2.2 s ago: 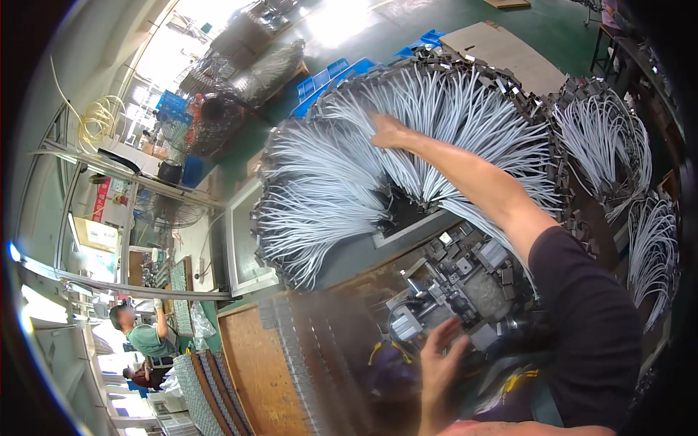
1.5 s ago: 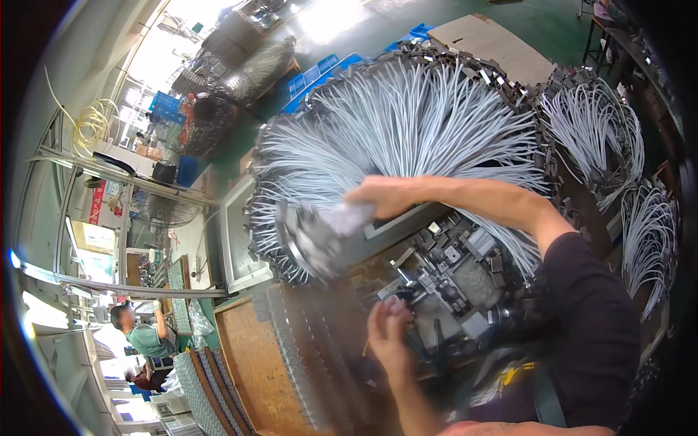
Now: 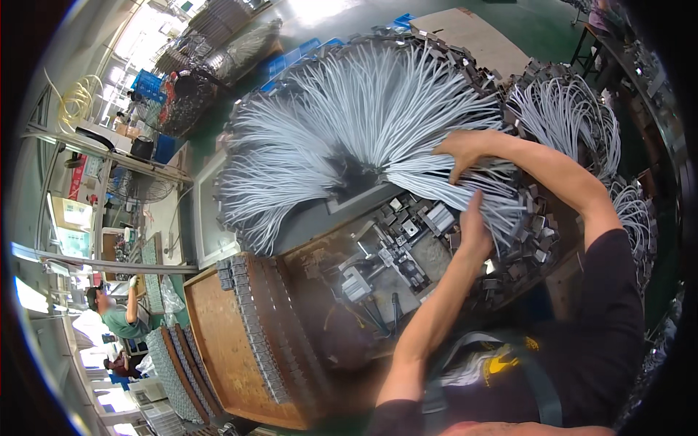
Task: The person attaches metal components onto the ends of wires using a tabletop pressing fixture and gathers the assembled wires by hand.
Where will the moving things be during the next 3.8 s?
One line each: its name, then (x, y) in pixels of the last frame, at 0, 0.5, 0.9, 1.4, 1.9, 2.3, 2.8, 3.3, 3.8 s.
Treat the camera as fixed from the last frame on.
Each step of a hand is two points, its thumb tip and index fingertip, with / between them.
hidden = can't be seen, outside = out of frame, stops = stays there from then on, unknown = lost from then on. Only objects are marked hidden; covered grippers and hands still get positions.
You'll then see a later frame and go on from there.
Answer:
bundle of white wires: (456, 196) (428, 190) hidden hidden hidden hidden hidden hidden hidden
bundle of white wires: hidden (289, 123) (274, 126) (264, 126) (410, 252) (425, 245) (431, 181) hidden hidden
left hand: (478, 190)/(487, 188) (448, 266)/(449, 243) (386, 287)/(390, 271) (376, 295)/(376, 282) (355, 273)/(390, 261) (447, 252)/(451, 249) (465, 171)/(477, 168) (478, 239)/(457, 215) (420, 259)/(420, 241)
right hand: (454, 180)/(442, 157) (318, 154)/(321, 131) (309, 141)/(310, 127) (307, 147)/(313, 130) (396, 199)/(380, 196) (394, 212)/(366, 201) (452, 144)/(443, 134) (325, 154)/(333, 146) (308, 158)/(320, 135)

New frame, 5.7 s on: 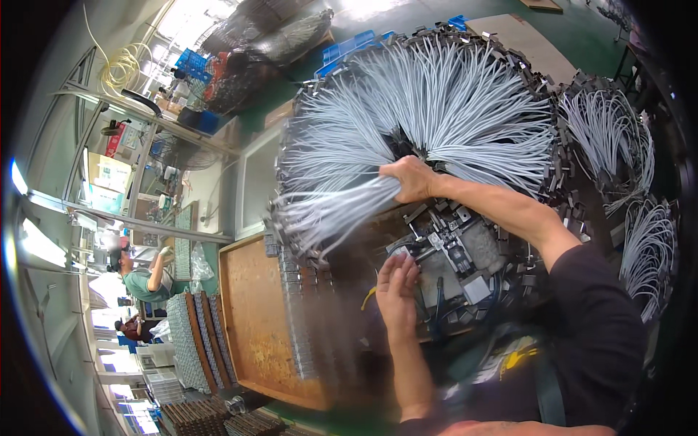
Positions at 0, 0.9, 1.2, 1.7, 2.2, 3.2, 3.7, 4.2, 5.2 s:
bundle of white wires: (340, 209) (444, 256) (425, 264) (424, 256) (469, 186) stops
white wire with metal end: hidden hidden hidden hidden hidden (487, 231) (479, 242) (463, 251) (461, 233)
left hand: (395, 270)/(394, 257) (450, 243)/(447, 221) (430, 262)/(434, 247) (431, 250)/(436, 237) (471, 186)/(471, 177) (479, 211)/(466, 200) (467, 217)/(459, 209) (448, 244)/(431, 228) (253, 254)/(246, 253)
right hand: (392, 191)/(389, 177) (422, 196)/(399, 193) (407, 209)/(389, 203) (403, 208)/(385, 201) (483, 175)/(473, 157) (521, 240)/(513, 223) (508, 272)/(502, 266) (495, 293)/(489, 280) (497, 288)/(485, 275)

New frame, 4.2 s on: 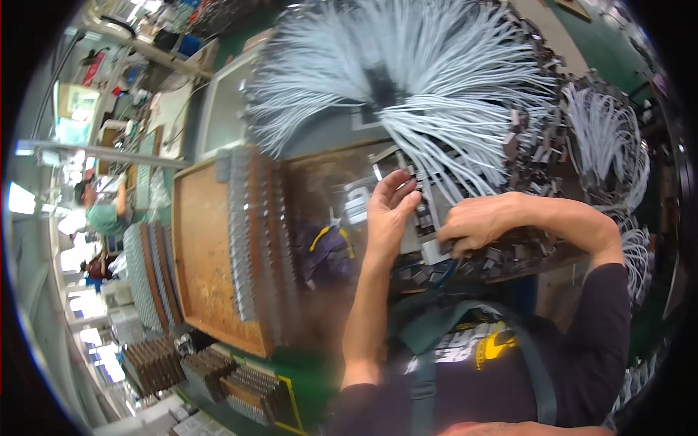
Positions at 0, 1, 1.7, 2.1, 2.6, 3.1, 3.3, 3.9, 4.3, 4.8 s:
white wire with metal end: (429, 205) (431, 185) (417, 175) (416, 176) (414, 178) (408, 177) (413, 174) (415, 175) (425, 165) (418, 157)
small metal component: hidden hidden (406, 239) (404, 248) (401, 256) (399, 250) (402, 247) (407, 229) (420, 211) (415, 203)
left hand: (413, 193)/(398, 172) (204, 179)/(197, 177) (420, 255)/(408, 220) (413, 258)/(405, 222) (409, 264)/(402, 231) (410, 258)/(387, 233) (410, 254)/(393, 235) (407, 233)/(398, 224) (426, 213)/(403, 204) (415, 204)/(391, 180)
right hand: (457, 258)/(452, 242) (459, 253)/(448, 236) (422, 243)/(411, 218) (421, 242)/(408, 216) (419, 248)/(407, 222) (400, 223)/(404, 224) (403, 221)/(408, 222) (416, 255)/(413, 217) (428, 226)/(430, 200) (426, 210)/(426, 190)

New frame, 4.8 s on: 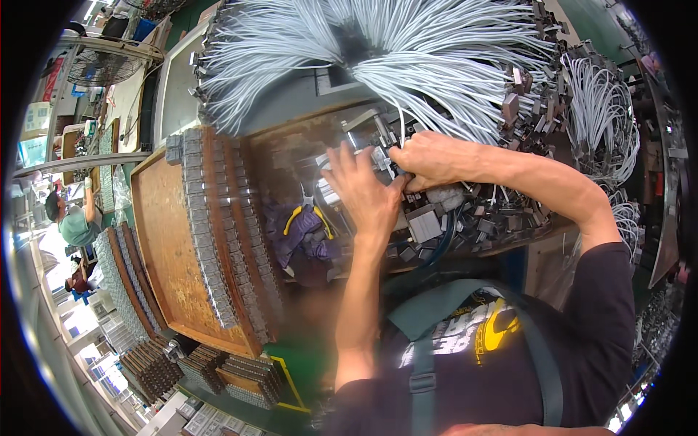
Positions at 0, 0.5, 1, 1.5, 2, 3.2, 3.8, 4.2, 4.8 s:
white wire with metal end: (401, 122) (345, 133) stops
white wire with metal end: hidden hidden (441, 150) (432, 155) (440, 139) (410, 139) (397, 137) (398, 137) (385, 140)
small metal component: hidden hidden hidden (185, 138) (183, 144) (343, 156) (399, 219) (398, 222) (392, 221)
left hand: (399, 175)/(370, 149) (395, 169)/(356, 137) (324, 169)/(282, 136) (182, 140)/(181, 142) (184, 151)/(171, 147) (358, 172)/(353, 134) (411, 233)/(400, 196) (406, 236)/(396, 202) (403, 232)/(383, 206)
right hand: (412, 182)/(411, 159) (457, 152)/(444, 111) (474, 202)/(465, 181) (462, 210)/(456, 192) (483, 193)/(477, 179) (453, 218)/(446, 195) (417, 215)/(398, 188) (413, 215)/(394, 188) (396, 202)/(403, 188)

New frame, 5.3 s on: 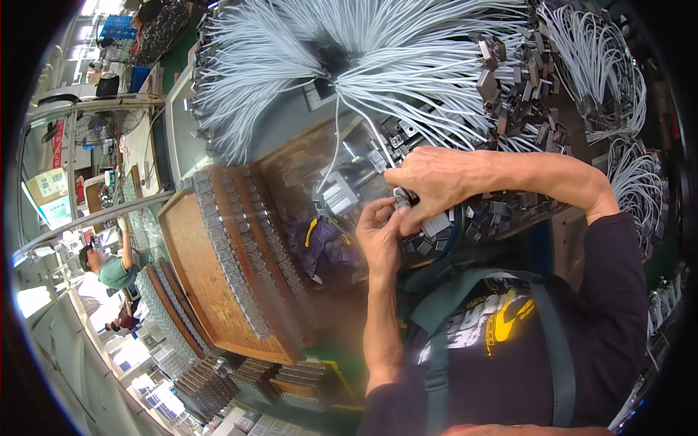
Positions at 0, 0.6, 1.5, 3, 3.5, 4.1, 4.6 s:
white wire with metal end: (380, 140) (375, 129) (332, 143) stops
white wire with metal end: hidden hidden (431, 137) (399, 134) (387, 129) (373, 136) (367, 143)
small metal component: (401, 204) (400, 170) hidden hidden hidden hidden hidden
small metal component: hidden hidden hidden (293, 272) (345, 194) (396, 213) (396, 220)
left hand: (404, 207)/(393, 199) (399, 173)/(363, 155) (386, 185)/(351, 168) (314, 276)/(279, 255) (368, 205)/(351, 168) (409, 225)/(392, 190) (409, 231)/(384, 197)
right hand: (406, 216)/(411, 183) (414, 175)/(407, 152) (473, 165)/(469, 146) (440, 196)/(443, 190) (437, 198)/(424, 182) (410, 208)/(389, 189) (403, 205)/(376, 182)

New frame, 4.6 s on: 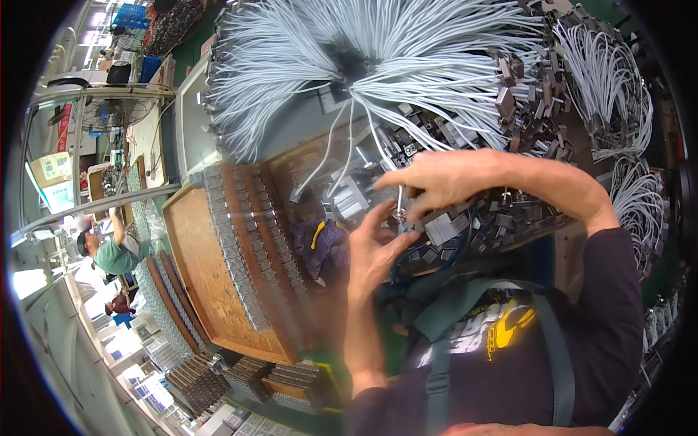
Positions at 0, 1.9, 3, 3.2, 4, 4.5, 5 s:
white wire with metal end: (382, 150) (391, 146) (394, 138) stops
small metal component: (405, 228) (407, 220) (405, 207) (407, 208) (410, 207) (410, 208) (406, 204)
left hand: (416, 239)/(394, 205) (408, 225)/(390, 208) (414, 218)/(400, 210) (415, 221)/(401, 212) (412, 216)/(402, 209) (411, 217)/(401, 210) (409, 206)/(396, 196)
right hand: (413, 214)/(388, 190) (414, 207)/(412, 194) (412, 194)/(409, 183) stops

